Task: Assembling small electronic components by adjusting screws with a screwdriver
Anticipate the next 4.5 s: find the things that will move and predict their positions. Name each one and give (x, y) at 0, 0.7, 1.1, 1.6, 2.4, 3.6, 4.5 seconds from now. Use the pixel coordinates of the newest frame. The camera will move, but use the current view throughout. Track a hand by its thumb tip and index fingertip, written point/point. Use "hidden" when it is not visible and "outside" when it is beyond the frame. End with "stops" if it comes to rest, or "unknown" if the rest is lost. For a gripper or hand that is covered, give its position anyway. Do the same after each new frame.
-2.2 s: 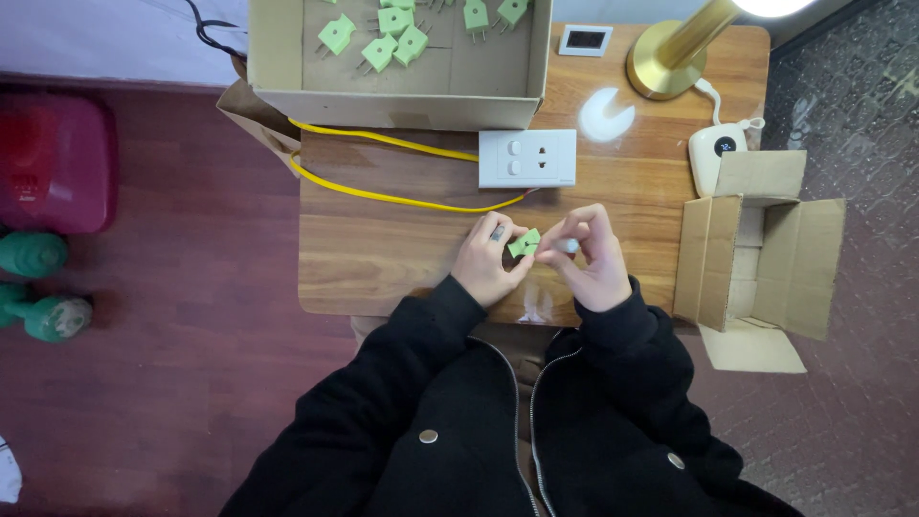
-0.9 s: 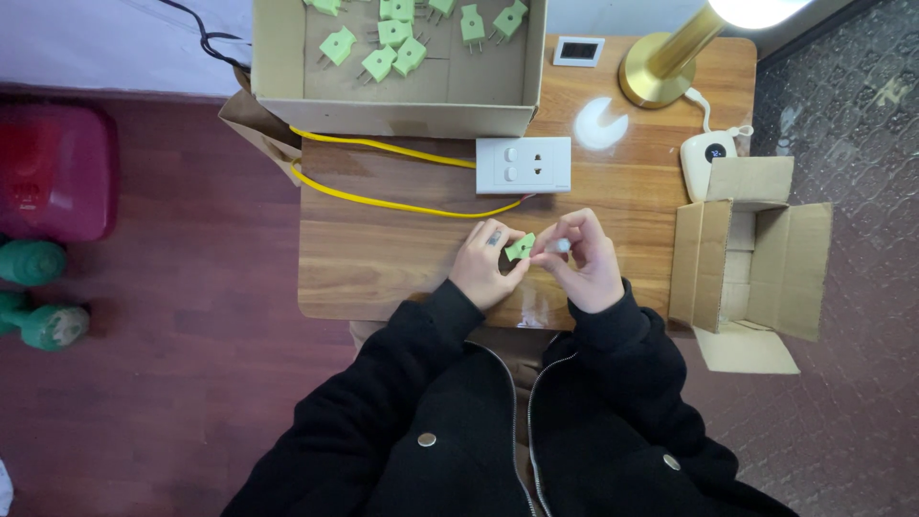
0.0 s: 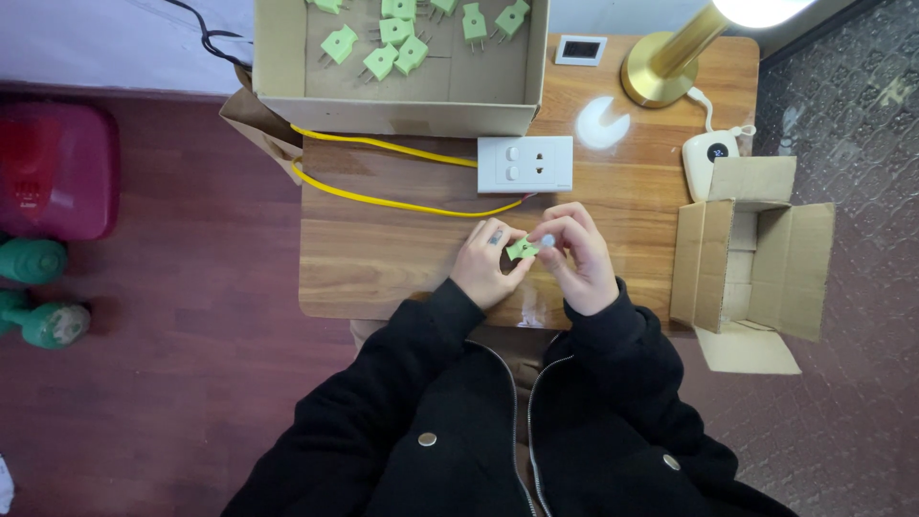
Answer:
clear-handled screwdriver: (543, 243) (543, 235) (554, 242) (552, 233) (550, 233) (545, 245) (641, 217)
right hand: (540, 244)/(535, 239) (546, 236)/(538, 231) (531, 250)/(538, 245) (558, 235)/(546, 228) (554, 238)/(547, 220) (531, 251)/(543, 232) (637, 226)/(651, 228)

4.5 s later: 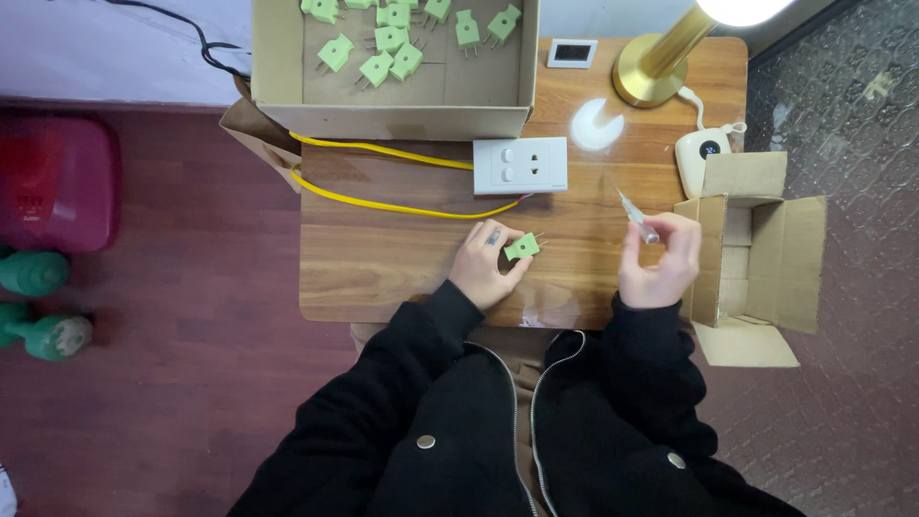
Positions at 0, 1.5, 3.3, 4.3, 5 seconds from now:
clear-handled screwdriver: (635, 215) (614, 202) stops
green plug cover: (523, 247) (524, 250) (523, 245) (522, 255) (548, 227)
right hand: (631, 224)/(645, 225) (788, 450)/(778, 461) (683, 339)/(689, 313) (528, 267)/(530, 241) (549, 239)/(558, 213)

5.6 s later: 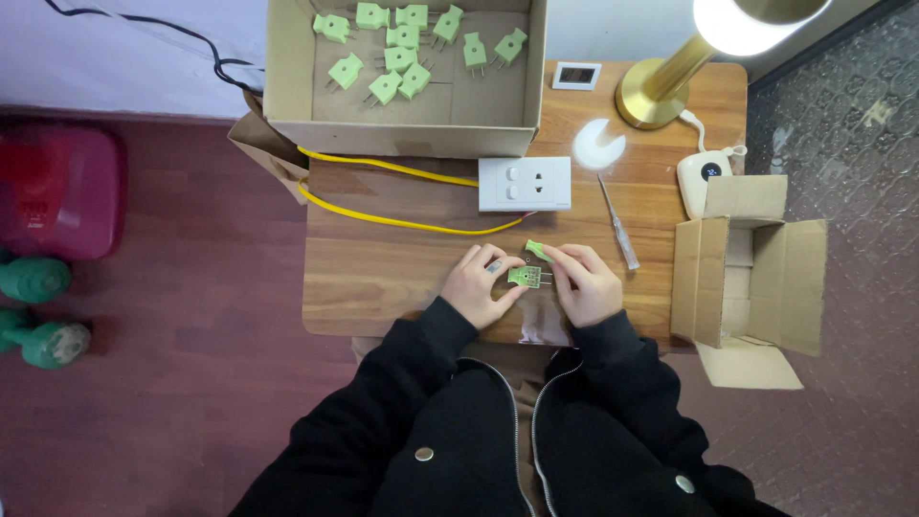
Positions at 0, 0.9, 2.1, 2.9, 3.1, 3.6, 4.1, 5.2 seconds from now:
green plug cover: (538, 251) (568, 245) stops
metal plug prong: (546, 273) (546, 274) (548, 266) (560, 251) stops
metal plug prong: (546, 283) (545, 282) (548, 281) (547, 280) (547, 280) (547, 283) (553, 265) (551, 260)
right hand: (553, 260)/(544, 249) (567, 251)/(571, 242) (556, 266)/(555, 266) (567, 259)/(566, 258) (555, 273)/(553, 270) (547, 282)/(547, 282) (559, 271)/(560, 269) (536, 287)/(536, 267)

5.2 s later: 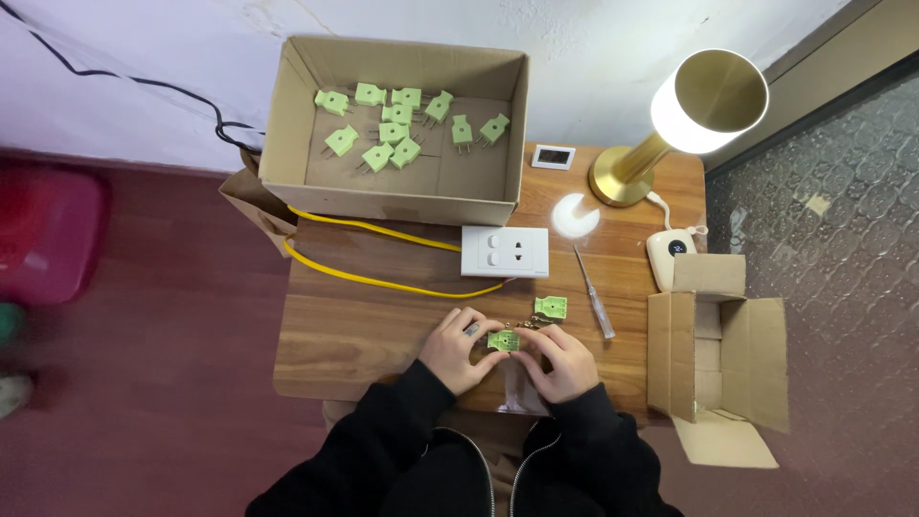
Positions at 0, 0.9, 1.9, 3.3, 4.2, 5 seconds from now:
yellow cable: (360, 280) (360, 280) (350, 296) stops
metal plug prong: (530, 326) (530, 326) (530, 326) (530, 323) (520, 343) (523, 345)
left hand: (504, 354)/(502, 329) (489, 295)/(493, 290) (479, 335)/(486, 334) (482, 339)/(482, 340) stops
right hand: (514, 351)/(514, 331) (514, 350)/(515, 331) (516, 346)/(514, 328) (535, 329)/(535, 326) (530, 342)/(518, 346) (544, 332)/(537, 326)

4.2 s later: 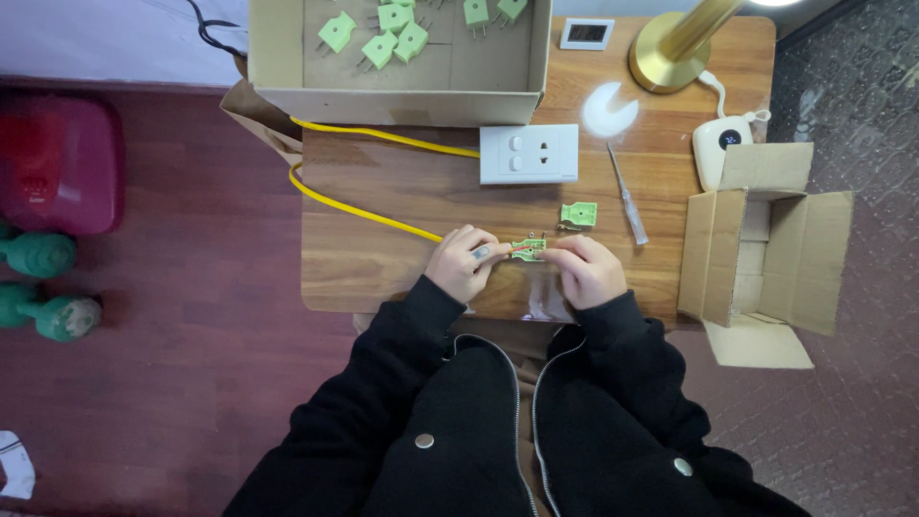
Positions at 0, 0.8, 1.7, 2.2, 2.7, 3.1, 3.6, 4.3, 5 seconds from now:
metal plug prong: (567, 227) (566, 227) (541, 241) (543, 240) (542, 244) (541, 243) (549, 246) stops
right hand: (557, 252)/(544, 257) (572, 242)/(564, 235) (555, 241)/(549, 244) (561, 243)/(551, 251) (542, 246)/(549, 250) (544, 247)/(545, 243) (578, 227)/(578, 210) (587, 225)/(585, 215) (566, 237)/(585, 215)

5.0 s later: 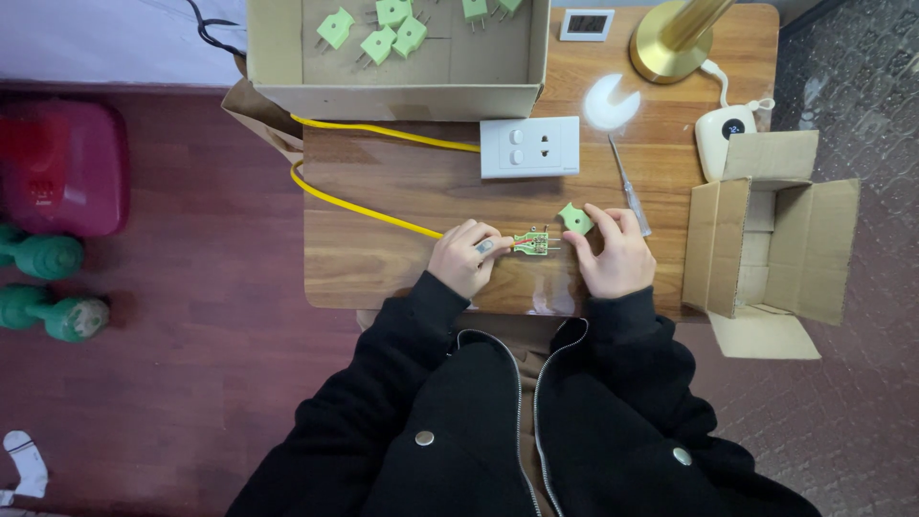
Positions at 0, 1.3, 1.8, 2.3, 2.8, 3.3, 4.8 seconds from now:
green plug cover: (576, 218) (531, 247) (530, 254) (534, 247) stops
left hand: (508, 244)/(508, 247) (512, 249)/(506, 251) (526, 261)/(532, 243) (527, 252)/(532, 249) (526, 260)/(535, 254) (532, 231)/(527, 227) (528, 263)/(520, 252)
right hand: (569, 231)/(588, 209) (534, 257)/(534, 240) (532, 261)/(538, 255) (541, 254)/(549, 250) (536, 259)/(538, 239) stops

